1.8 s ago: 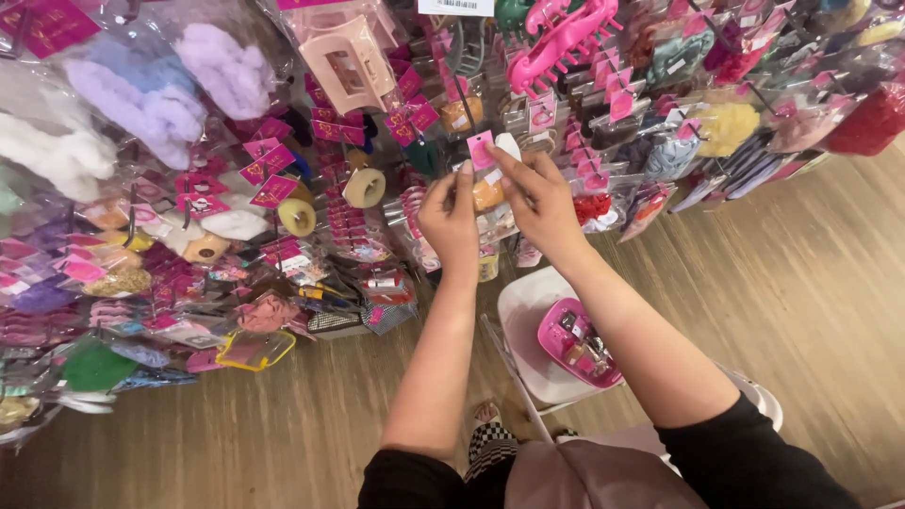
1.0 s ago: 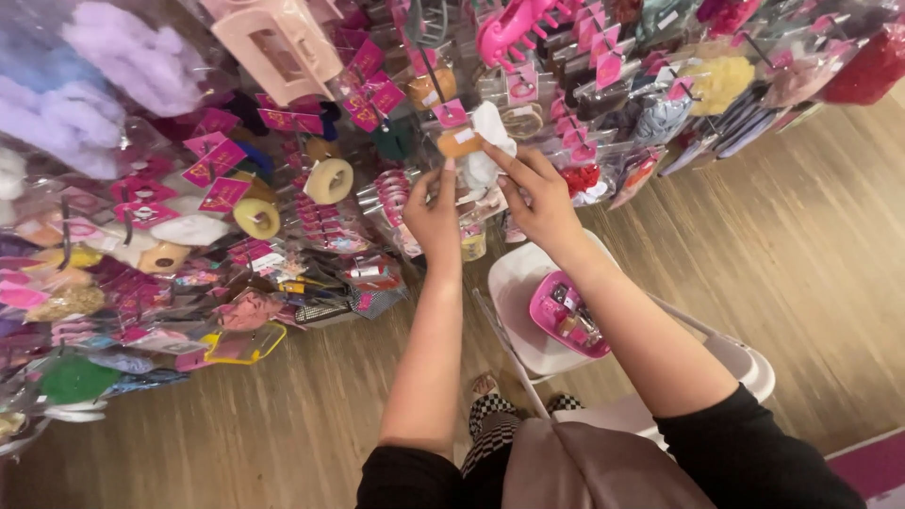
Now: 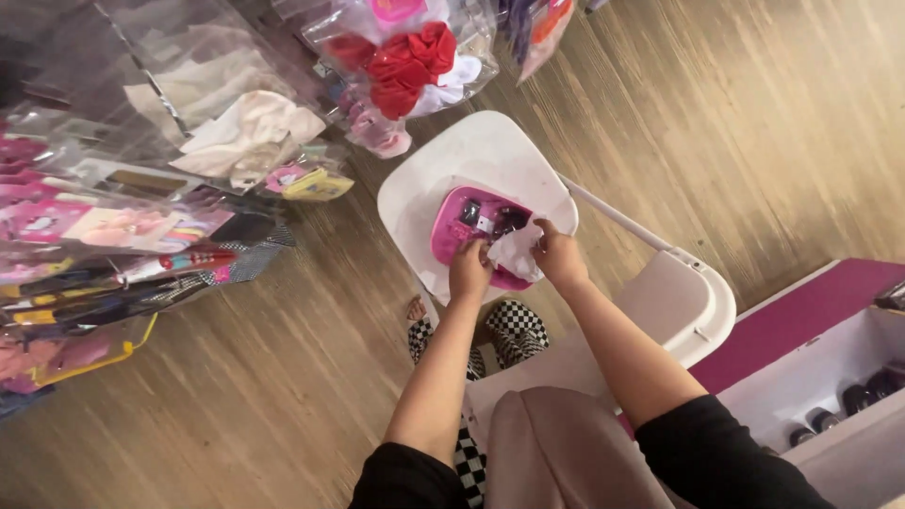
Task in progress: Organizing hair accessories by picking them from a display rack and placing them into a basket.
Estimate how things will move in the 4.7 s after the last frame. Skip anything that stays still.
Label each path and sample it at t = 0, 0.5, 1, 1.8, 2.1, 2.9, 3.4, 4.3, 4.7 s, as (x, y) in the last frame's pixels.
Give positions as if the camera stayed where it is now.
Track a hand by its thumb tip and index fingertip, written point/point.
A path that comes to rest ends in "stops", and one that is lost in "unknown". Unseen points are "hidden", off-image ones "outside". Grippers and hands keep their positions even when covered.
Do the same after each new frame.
white wiping cloth: (518, 250) (517, 259) (493, 224) (185, 254) outside (37, 244) outside (59, 203) outside
tan hair tie pack: hidden hidden (482, 229) (230, 294) (157, 327) (101, 376) (110, 363) (1, 268) outside
left hand: (490, 264)/(487, 247) (489, 260)/(490, 252) (479, 236)/(464, 223) (230, 275)/(196, 241) (181, 302)/(152, 266) (60, 440)/outside (161, 301)/(126, 260) outside outside
right hand: (534, 251)/(534, 224) (530, 251)/(527, 243) (493, 236)/(498, 222) (288, 311)/(252, 313) (151, 430)/(103, 435) (151, 356)/(144, 257) (79, 465)/(16, 446) outside outside

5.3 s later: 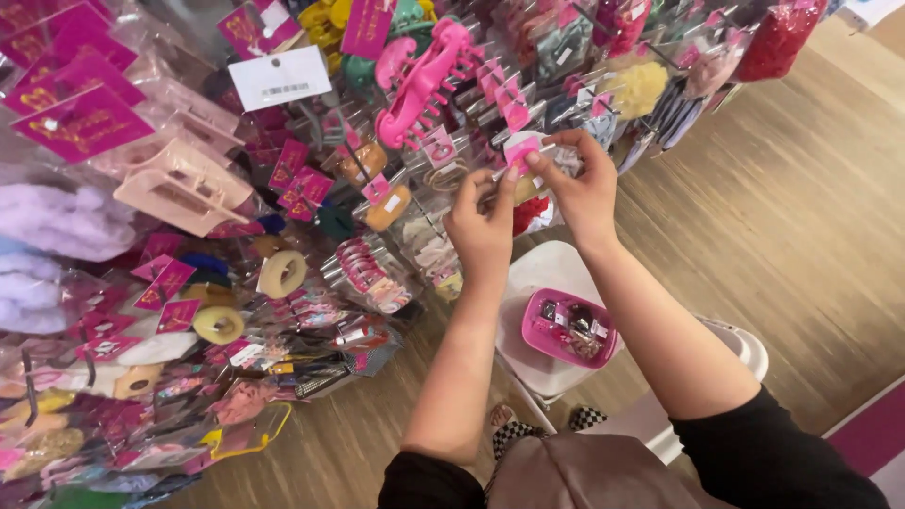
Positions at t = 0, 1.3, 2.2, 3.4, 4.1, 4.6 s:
white wiping cloth: (560, 158) (570, 119) (575, 150) hidden (609, 321) (612, 327)
tan hair tie pack: (525, 178) (539, 139) (531, 140) hidden hidden (533, 144)
left hand: (512, 170)/(495, 176) (524, 129)/(513, 144) (522, 173)/(507, 186) (577, 339)/(572, 328) (585, 309)/(578, 310) (571, 331)/(566, 331)
right hand: (528, 155)/(546, 140) (535, 116)/(553, 105) (554, 148)/(573, 136) (592, 344)/(590, 329) (611, 309)/(611, 293) (615, 319)/(608, 303)

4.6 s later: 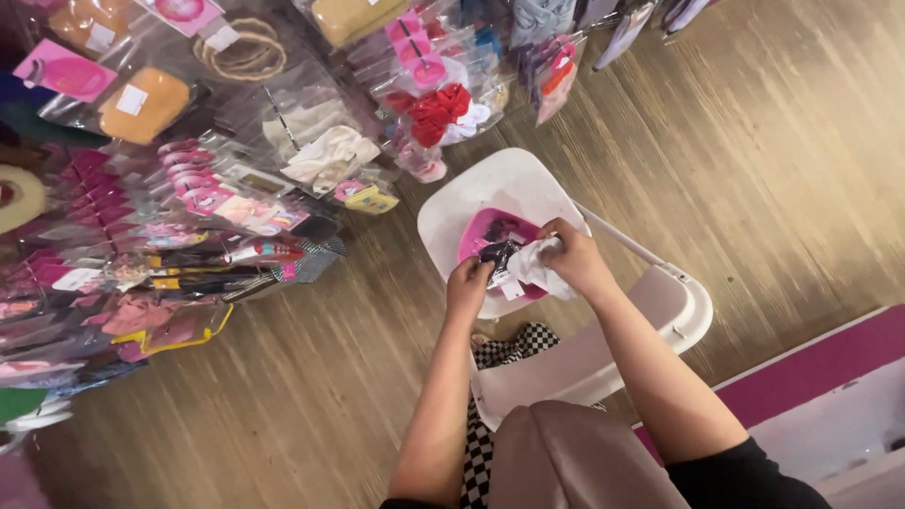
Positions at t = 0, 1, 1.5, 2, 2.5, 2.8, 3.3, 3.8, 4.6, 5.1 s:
white wiping cloth: (539, 266) (518, 185) (620, 116) (583, 104) (501, 161) (411, 268) (372, 204) (330, 230) hidden hidden
black hair tie pack: (499, 260) (522, 228) (607, 157) (540, 137) (494, 204) (404, 279) (326, 273) (308, 260) (156, 159) (180, 148)
left hand: (494, 266)/(490, 264) (504, 213)/(504, 197) (579, 158)/(573, 142) (534, 163)/(514, 154) (460, 228)/(437, 213) (343, 288)/(366, 241) (310, 298)/(282, 268) (302, 285)/(243, 265) (110, 174)/(36, 131) (113, 167)/(39, 122)
right hand: (543, 257)/(539, 237) (560, 203)/(536, 197) (627, 142)/(627, 109) (583, 116)/(587, 90) (522, 189)/(513, 165) (456, 275)/(432, 280) (393, 235)/(388, 219) (309, 239)/(301, 211) (107, 122)/(31, 108) (136, 106)/(60, 88)

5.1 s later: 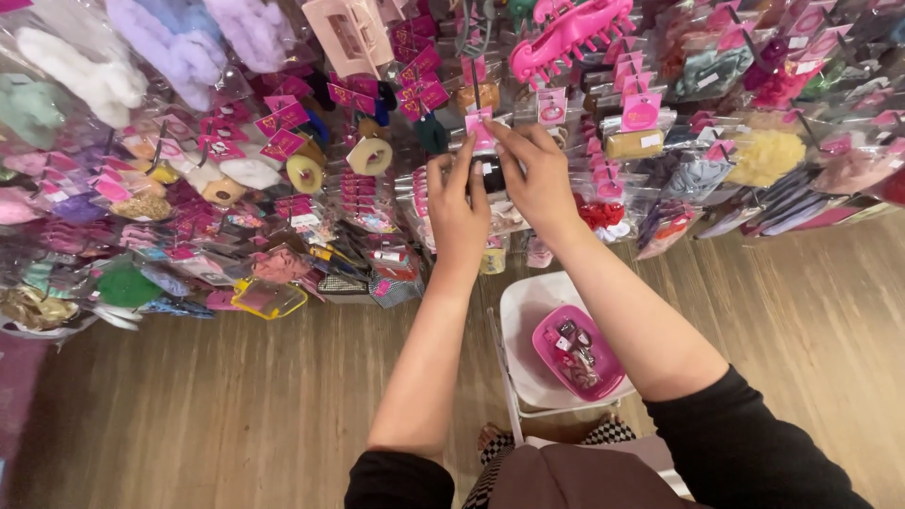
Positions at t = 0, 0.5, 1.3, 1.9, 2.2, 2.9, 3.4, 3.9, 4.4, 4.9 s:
white wiping cloth: hidden (538, 207) (583, 357) (586, 357) (599, 346) (623, 317) (597, 344) (577, 366) (574, 371) (587, 367)
black hair tie pack: (489, 171) (475, 142) stops
brown hair ties with pink tag: hidden hidden hidden hidden (580, 330) (586, 316) (567, 334) (548, 343) hidden hidden
left hand: (473, 166)/(471, 134) (519, 230)/(515, 205) (569, 346)/(563, 332) (578, 347)/(569, 347) (584, 326)/(579, 326) (583, 309)/(579, 303) (576, 334)/(566, 325) (567, 353)/(556, 343) (570, 347)/(556, 341) (560, 343)/(555, 348)
right hand: (502, 144)/(486, 124) (545, 217)/(547, 186) (588, 365)/(587, 350) (588, 361)/(582, 349) (602, 347)/(596, 333) (626, 318)/(620, 298) (598, 341)/(596, 332) (574, 356)/(585, 334) (568, 362)/(568, 346) (583, 364)/(573, 352)

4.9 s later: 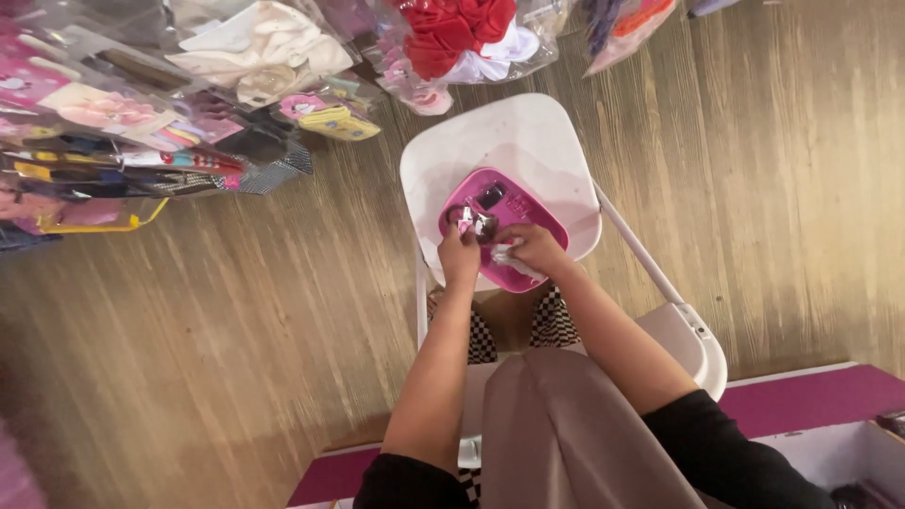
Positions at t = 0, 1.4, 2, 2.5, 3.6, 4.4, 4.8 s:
white wiping cloth: (511, 257) (541, 285) outside hidden outside (528, 220) (524, 220)
brown scrunchie pack: (477, 225) outside hidden hidden hidden hidden hidden
brown hair ties with pink tag: hidden (431, 403) hidden hidden hidden (464, 215) (464, 219)
left hand: (476, 228)/(471, 234) (490, 253)/(481, 244) outside unknown
right hand: (506, 255)/(493, 239) (489, 338)/(482, 289) outside unknown

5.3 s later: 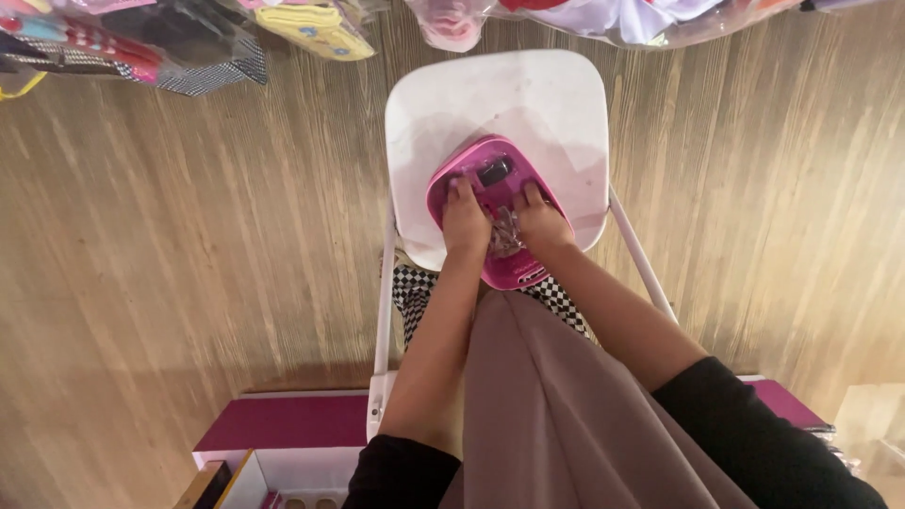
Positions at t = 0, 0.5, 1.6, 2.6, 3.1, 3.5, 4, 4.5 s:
white wiping cloth: (529, 211) (522, 209) (672, 307) (754, 487) outside hidden hidden hidden
brown hair ties with pink tag: (458, 188) (478, 201) (571, 261) (605, 486) outside hidden hidden hidden
left hand: (479, 210)/(461, 178) (488, 211)/(482, 196) (532, 289)/(546, 273) outside unknown
right hand: (527, 222)/(515, 194) (517, 212)/(510, 193) (650, 300)/(678, 263) (677, 439)/(655, 379) outside unknown

